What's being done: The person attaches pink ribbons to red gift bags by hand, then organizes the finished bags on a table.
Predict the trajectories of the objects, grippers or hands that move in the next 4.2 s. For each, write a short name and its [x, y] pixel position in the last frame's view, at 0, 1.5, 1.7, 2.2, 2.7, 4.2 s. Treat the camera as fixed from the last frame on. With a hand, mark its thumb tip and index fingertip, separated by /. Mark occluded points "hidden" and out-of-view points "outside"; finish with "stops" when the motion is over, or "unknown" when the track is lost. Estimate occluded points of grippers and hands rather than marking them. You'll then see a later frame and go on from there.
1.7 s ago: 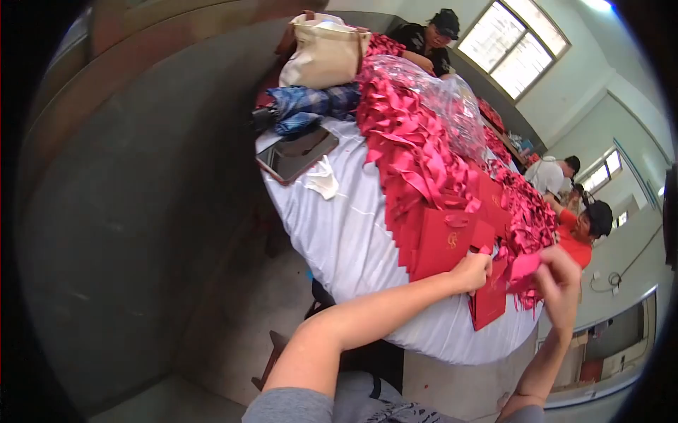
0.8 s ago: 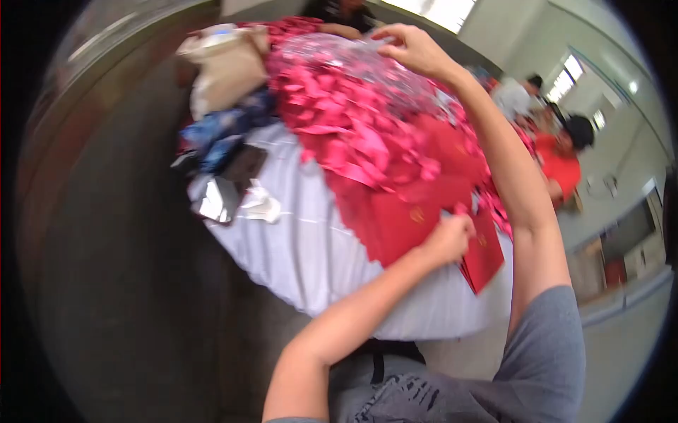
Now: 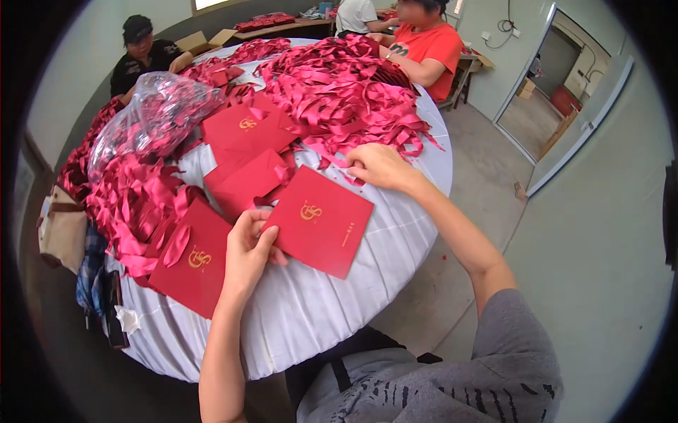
red gift bag with gold logo: [320, 222] [290, 241] [291, 246] [318, 221] [307, 257] [324, 234]
pink satin ribbon: [335, 161] [305, 233] [307, 242] [323, 246] [321, 263] [285, 222]
left hand: [275, 225]/[275, 217] [258, 234]/[260, 219] [266, 242]/[262, 225] [284, 247]/[291, 228] [286, 248]/[280, 225] [295, 251]/[288, 244]
right hand: [349, 171]/[351, 164] [282, 232]/[296, 229] [287, 237]/[303, 236] [301, 240]/[315, 236] [306, 231]/[313, 228] [238, 146]/[251, 143]

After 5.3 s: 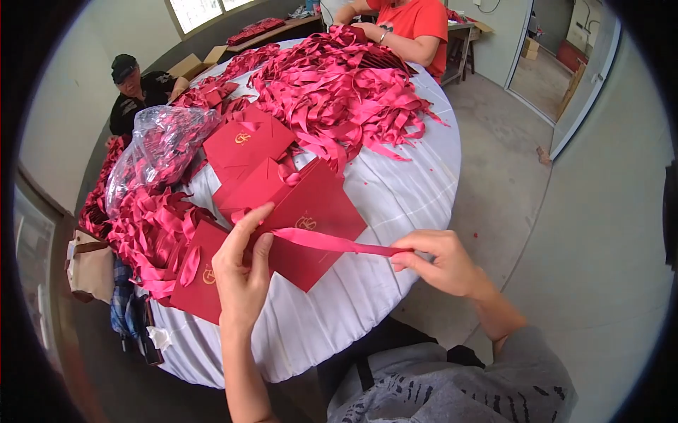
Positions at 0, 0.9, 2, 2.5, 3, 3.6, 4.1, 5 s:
red gift bag with gold logo: [310, 224] [321, 245] [320, 244] [317, 242] [326, 239] [331, 223] [310, 233] [312, 267]
pink satin ribbon: [334, 243] [317, 239] [314, 255] [311, 257] [343, 236] [353, 283] hidden hidden
left hand: [267, 233]/[263, 204] [296, 214]/[287, 212] [300, 208]/[308, 205] [298, 207]/[309, 204] [315, 234]/[312, 213] [322, 239]/[327, 214] [350, 236]/[340, 221] [364, 235]/[354, 216]
right hand: [395, 259]/[391, 253] [373, 192]/[359, 186] [329, 218]/[337, 226] [325, 219]/[333, 227] [334, 227]/[344, 238] [340, 228]/[350, 245] [366, 209]/[365, 205] [376, 210]/[370, 204]

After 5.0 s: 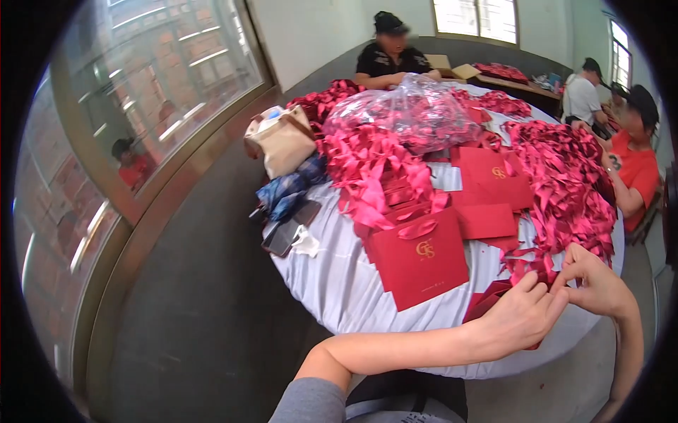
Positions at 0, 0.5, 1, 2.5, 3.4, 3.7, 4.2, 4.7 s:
red gift bag with gold logo: [498, 304] [534, 287] [535, 292] [535, 303] [533, 303] [533, 302] [523, 292] [517, 266]
pink satin ribbon: hidden [558, 253] [550, 251] [563, 258] [579, 254] [579, 250] [546, 245] [528, 232]
left hand: [543, 309]/[552, 292] [532, 298]/[540, 290] [529, 300]/[533, 282] [527, 299]/[528, 294] [527, 295]/[529, 286] [526, 291]/[525, 283] [519, 277]/[522, 267] [484, 223]/[475, 231]
right hand: [557, 298]/[556, 292] [573, 221]/[571, 228] [556, 247]/[538, 256] [539, 280]/[537, 269] [571, 243]/[556, 232] [576, 229]/[564, 223] [539, 240]/[525, 237] [546, 209]/[536, 218]

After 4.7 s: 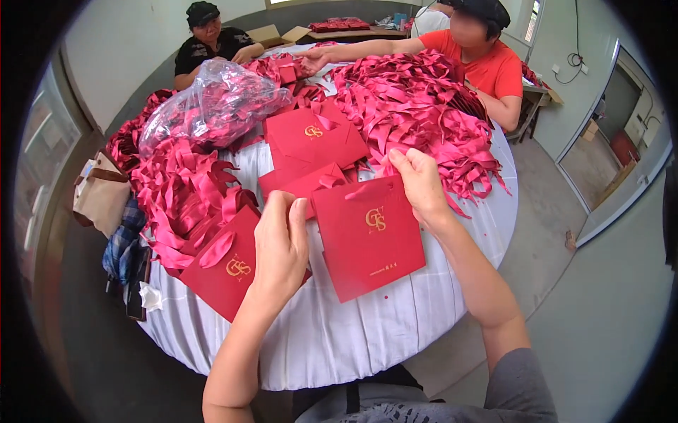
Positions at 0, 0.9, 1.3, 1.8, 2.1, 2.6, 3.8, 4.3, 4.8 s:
red gift bag with gold logo: [369, 237] [363, 272] [304, 288] [277, 295] [281, 303] [247, 267] [243, 276] stops
red gift bag with gold logo: [315, 139] [315, 139] [315, 139] [315, 139] [315, 139] [315, 139] [315, 139] [316, 141] [383, 85]
pink satin ribbon: [366, 192] [341, 235] [300, 251] [245, 265] [247, 276] [217, 239] [224, 250] stops
left hand: [302, 203]/[298, 215] [283, 182]/[307, 198] [220, 182]/[251, 189] [193, 260]/[141, 235] [254, 306]/[178, 269] [214, 253]/[166, 217] [287, 306]/[297, 263] [333, 264]/[341, 231] [308, 232]/[291, 187]
right hand: [391, 150]/[381, 165] [360, 185]/[370, 189] [349, 188]/[348, 183] [270, 226]/[273, 195] [282, 256]/[281, 218] [248, 223]/[261, 196] [344, 166]/[361, 153] [357, 150]/[357, 153] [435, 105]/[430, 105]

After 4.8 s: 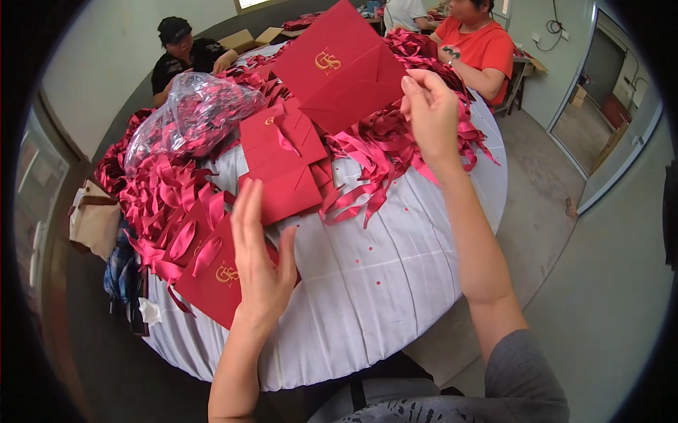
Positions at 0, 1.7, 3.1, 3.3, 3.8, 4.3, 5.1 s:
red gift bag with gold logo: [341, 68] [294, 247] [300, 233] [305, 225] [310, 225] [300, 227] [303, 233]
pink satin ribbon: hidden hidden [444, 57] [438, 208] [349, 282] [351, 292] [359, 309]
left hand: [283, 229]/[257, 185] [276, 263]/[276, 254] [276, 240]/[274, 228] [259, 222]/[261, 213] [269, 221]/[278, 211] [282, 233]/[279, 217] [288, 249]/[287, 222]
right hand: [400, 80]/[395, 82] [330, 244]/[336, 234] [473, 84]/[441, 37] [476, 185]/[447, 151] [297, 226]/[302, 234] [302, 232]/[315, 237] [302, 231]/[316, 242]

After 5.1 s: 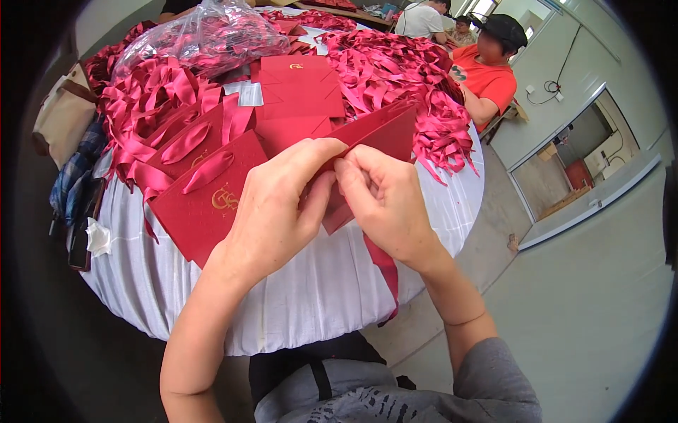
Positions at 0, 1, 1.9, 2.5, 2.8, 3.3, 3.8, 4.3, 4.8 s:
red gift bag with gold logo: [366, 159] [362, 188] [353, 176] [365, 177] [389, 178] [381, 176] [380, 181] [393, 184] [390, 181]
pink satin ribbon: [381, 254] [355, 233] [343, 194] [346, 201] [415, 220] [399, 212] [377, 221] [389, 235] [391, 230]
left hand: [324, 178]/[338, 148] [339, 192]/[342, 161] [332, 181]/[341, 160] [345, 179]/[342, 168] [354, 173]/[370, 159] [370, 158]/[380, 145] [381, 165]/[384, 150] [390, 180]/[402, 162] [390, 185]/[403, 168]
right hand: [344, 164]/[350, 180] [350, 157]/[347, 162] [346, 47]/[349, 49] [445, 241]/[435, 232] [493, 246]/[481, 235] [469, 198]/[458, 184] [407, 175]/[391, 182] [408, 181]/[399, 199] [400, 182]/[406, 190]

